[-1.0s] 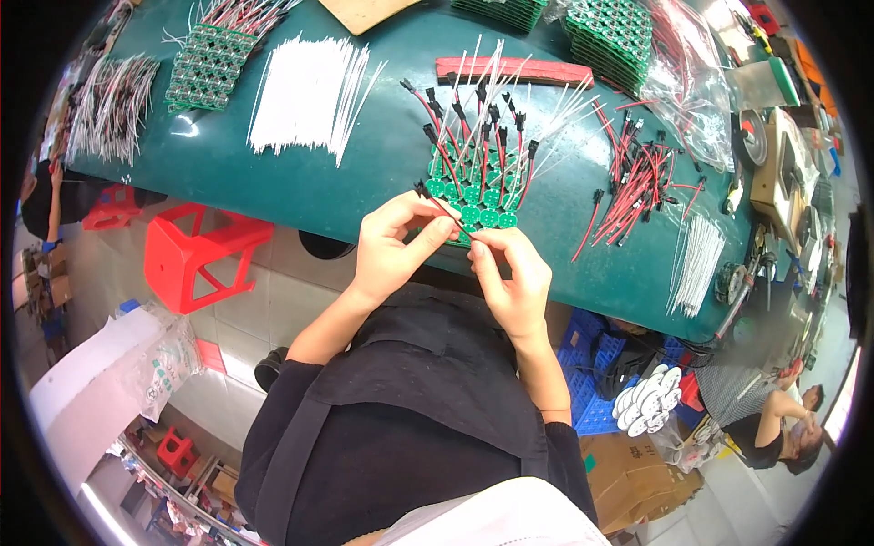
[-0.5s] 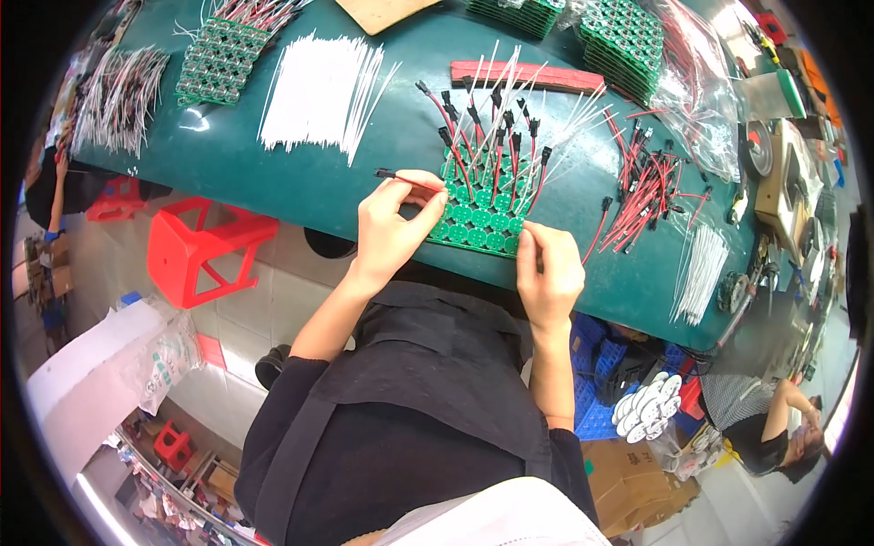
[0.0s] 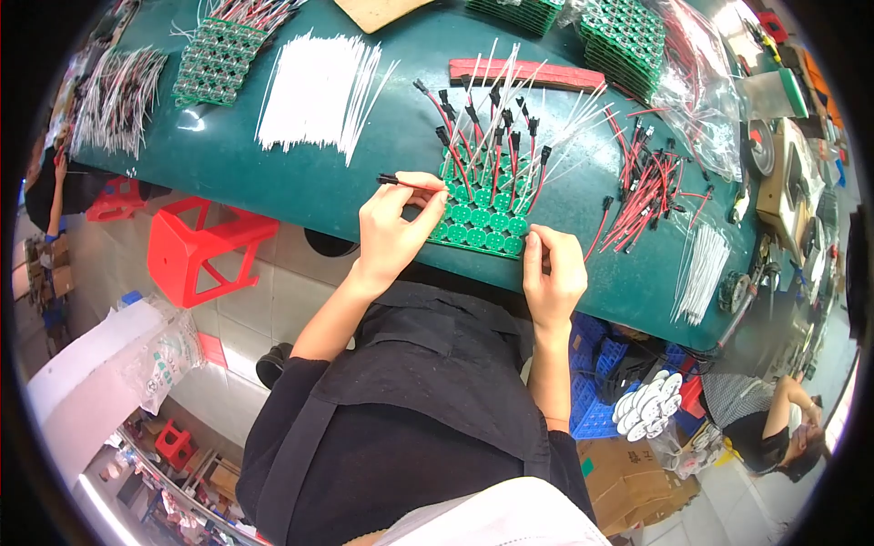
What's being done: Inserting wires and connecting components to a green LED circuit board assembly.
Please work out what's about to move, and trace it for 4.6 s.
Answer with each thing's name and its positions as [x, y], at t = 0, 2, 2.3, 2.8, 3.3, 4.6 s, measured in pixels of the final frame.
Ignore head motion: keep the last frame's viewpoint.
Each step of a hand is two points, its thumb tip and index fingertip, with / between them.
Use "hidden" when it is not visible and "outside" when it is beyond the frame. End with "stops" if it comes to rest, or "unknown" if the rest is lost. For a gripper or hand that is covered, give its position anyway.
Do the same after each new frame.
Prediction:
bunch of white wires: hidden hidden [324, 75] [314, 82] [405, 158] [420, 172]
left hand: [440, 196]/[438, 186] [350, 86]/[349, 86] [327, 90]/[326, 91] [319, 93]/[324, 81] [402, 175]/[398, 165] [436, 189]/[433, 177]
right hand: [532, 236]/[536, 230] [712, 285]/[723, 290] [727, 263]/[726, 264] [693, 266]/[687, 267] [586, 237]/[588, 230] [472, 197]/[480, 193]

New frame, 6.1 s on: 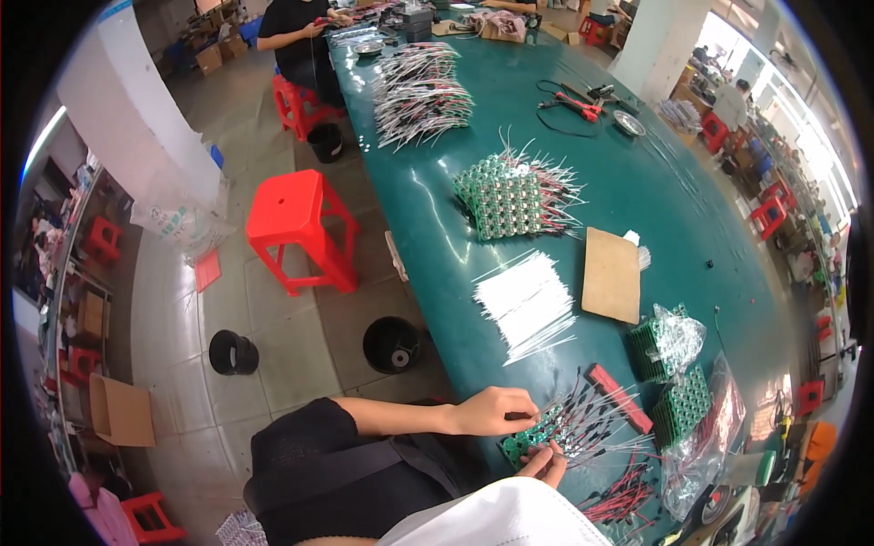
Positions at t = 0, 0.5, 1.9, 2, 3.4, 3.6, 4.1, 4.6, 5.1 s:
bunch of white wires: [534, 414] [533, 414] [534, 412] [534, 411] hidden [528, 397] [520, 396] [520, 401] [517, 405]
bunch of white wires: [572, 460] [572, 462] [571, 465] [572, 466] hidden [577, 484] [570, 492] [565, 480] [560, 472]
right hand: [548, 450]/[543, 450] [549, 452]/[543, 451] [555, 458]/[555, 453] [555, 457]/[555, 452] [557, 459]/[553, 448] [555, 467]/[555, 458] [547, 471]/[555, 466] [540, 456]/[548, 455] [537, 449]/[544, 452]

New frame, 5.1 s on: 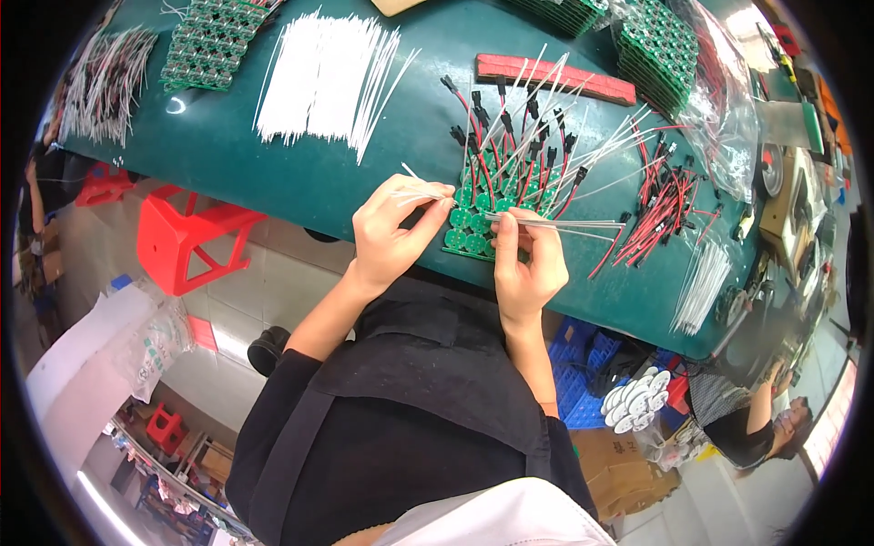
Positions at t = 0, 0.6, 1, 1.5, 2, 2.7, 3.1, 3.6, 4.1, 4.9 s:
bunch of white wires: [423, 190] [427, 189] [450, 188] [446, 207] [450, 211] [469, 214] [456, 210] [464, 213] [485, 205] [485, 218]
bunch of white wires: [554, 224] [553, 220] [550, 216] [534, 212] [570, 228] [546, 217] [577, 234] [585, 229] [576, 228] [575, 233]
left hand: [445, 200]/[441, 193] [447, 201]/[443, 194] [446, 204]/[450, 191] [467, 210]/[469, 199] [466, 210]/[469, 195] [487, 215]/[487, 206] [483, 211]/[482, 204] [482, 213]/[480, 205] [491, 215]/[491, 197] [504, 218]/[501, 210]
right hand: [502, 215]/[513, 214] [502, 214]/[513, 215] [499, 211]/[511, 211] [493, 213]/[504, 207] [519, 218]/[529, 217] [509, 216]/[520, 211] [527, 224]/[538, 217] [534, 222]/[548, 214] [530, 218]/[542, 214] [533, 224]/[551, 212]

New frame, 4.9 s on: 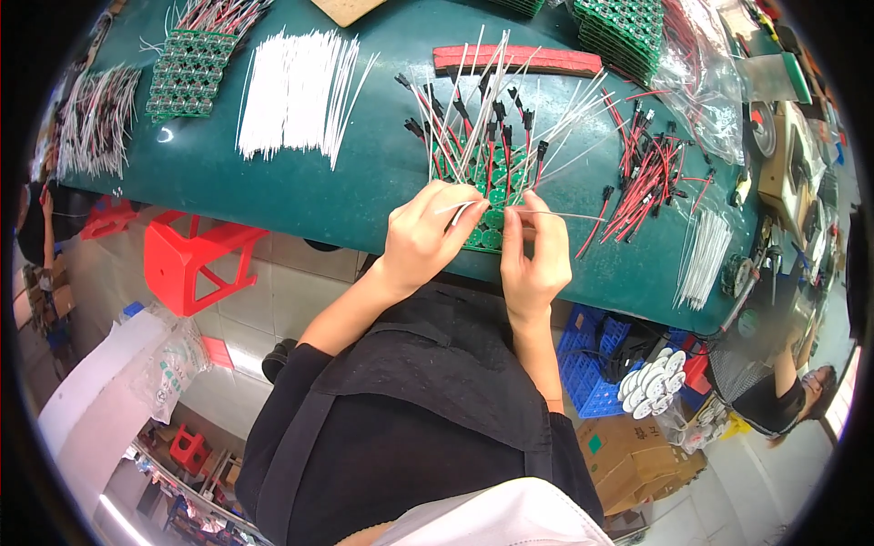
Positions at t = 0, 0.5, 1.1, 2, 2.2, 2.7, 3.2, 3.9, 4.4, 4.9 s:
bunch of white wires: [460, 207] [503, 205] [490, 205] hidden hidden hidden hidden hidden hidden hidden
bunch of white wires: [554, 213] [573, 215] [564, 218] hidden hidden hidden hidden hidden hidden hidden
red and black connector wire: [598, 222] [598, 222] [598, 222] [598, 222] [594, 222] [600, 216] [617, 226] [482, 208] [485, 217] [489, 213]
left hand: [481, 206]/[474, 198] [486, 208]/[494, 179] [502, 220]/[496, 207] [505, 217]/[499, 213] [509, 221]/[497, 198] [521, 225]/[504, 216] [512, 239]/[508, 226] [494, 232]/[497, 224] [500, 215]/[500, 208] [499, 213]/[498, 207]
right hand: [511, 209]/[527, 194] [532, 212]/[547, 197] [523, 221]/[536, 210] [557, 225]/[567, 212] [590, 236]/[596, 241] [590, 244]/[597, 254] [608, 243]/[611, 249] [503, 249]/[516, 242] [601, 219]/[617, 224] [612, 238]/[619, 243]

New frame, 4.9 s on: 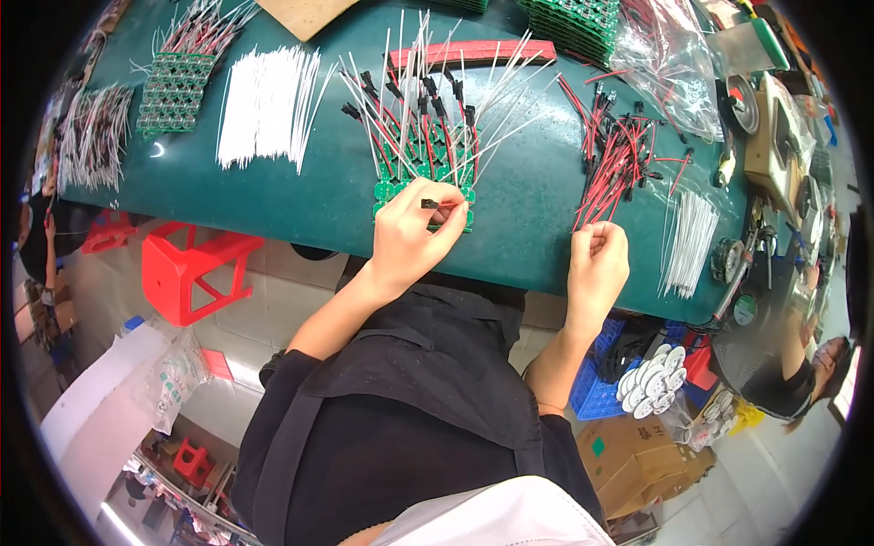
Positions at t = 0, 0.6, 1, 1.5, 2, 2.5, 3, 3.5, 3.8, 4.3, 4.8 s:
red and black connector wire: [442, 205] [442, 205] [454, 170] [456, 163] stops
red and black connector wire: [613, 202] [627, 211] [602, 199] [428, 216] [413, 194] [420, 195] [435, 163] hidden hidden hidden hidden
red and black connector wire: hidden hidden hidden hidden [600, 197] [603, 201] [555, 194] [406, 214] [392, 194] stops
left hand: [460, 206]/[456, 200] [461, 205]/[457, 203] [467, 202]/[455, 188] [463, 235]/[462, 222] [439, 203]/[437, 192] [444, 201]/[441, 192] [447, 198]/[436, 195] [441, 222]/[439, 210] [423, 198]/[421, 188] stops
right hand: [585, 227]/[593, 231] [603, 237]/[602, 241] [577, 240]/[580, 223] [478, 240]/[484, 235] [573, 225]/[583, 230] [586, 231]/[586, 230] [527, 241]/[527, 227] [474, 231]/[485, 225] [584, 220]/[601, 232] [591, 225]/[593, 233] [577, 234]/[581, 226]

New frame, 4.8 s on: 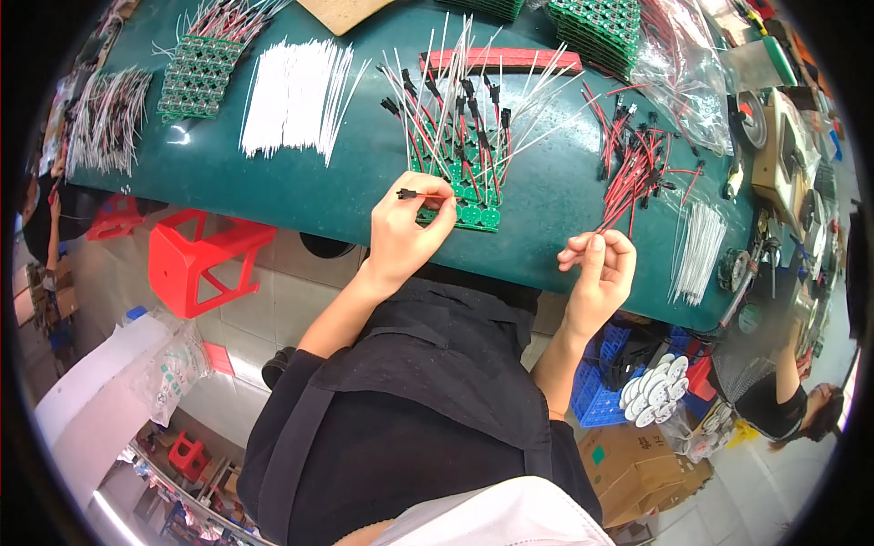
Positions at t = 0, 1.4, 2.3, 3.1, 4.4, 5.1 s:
red and black connector wire: [621, 206] [407, 183] [406, 196] hidden hidden hidden
red and black connector wire: hidden hidden [617, 214] [419, 227] [386, 197] [397, 151]
left hand: [449, 200]/[446, 193] [432, 197]/[425, 186] [431, 196]/[422, 193] [458, 249]/[458, 234] [414, 195]/[411, 188] [410, 190]/[392, 178]
right hand: [597, 238]/[600, 231] [609, 224]/[622, 234] [601, 237]/[606, 245] [462, 252]/[471, 244] [502, 225]/[508, 221] [658, 252]/[660, 252]

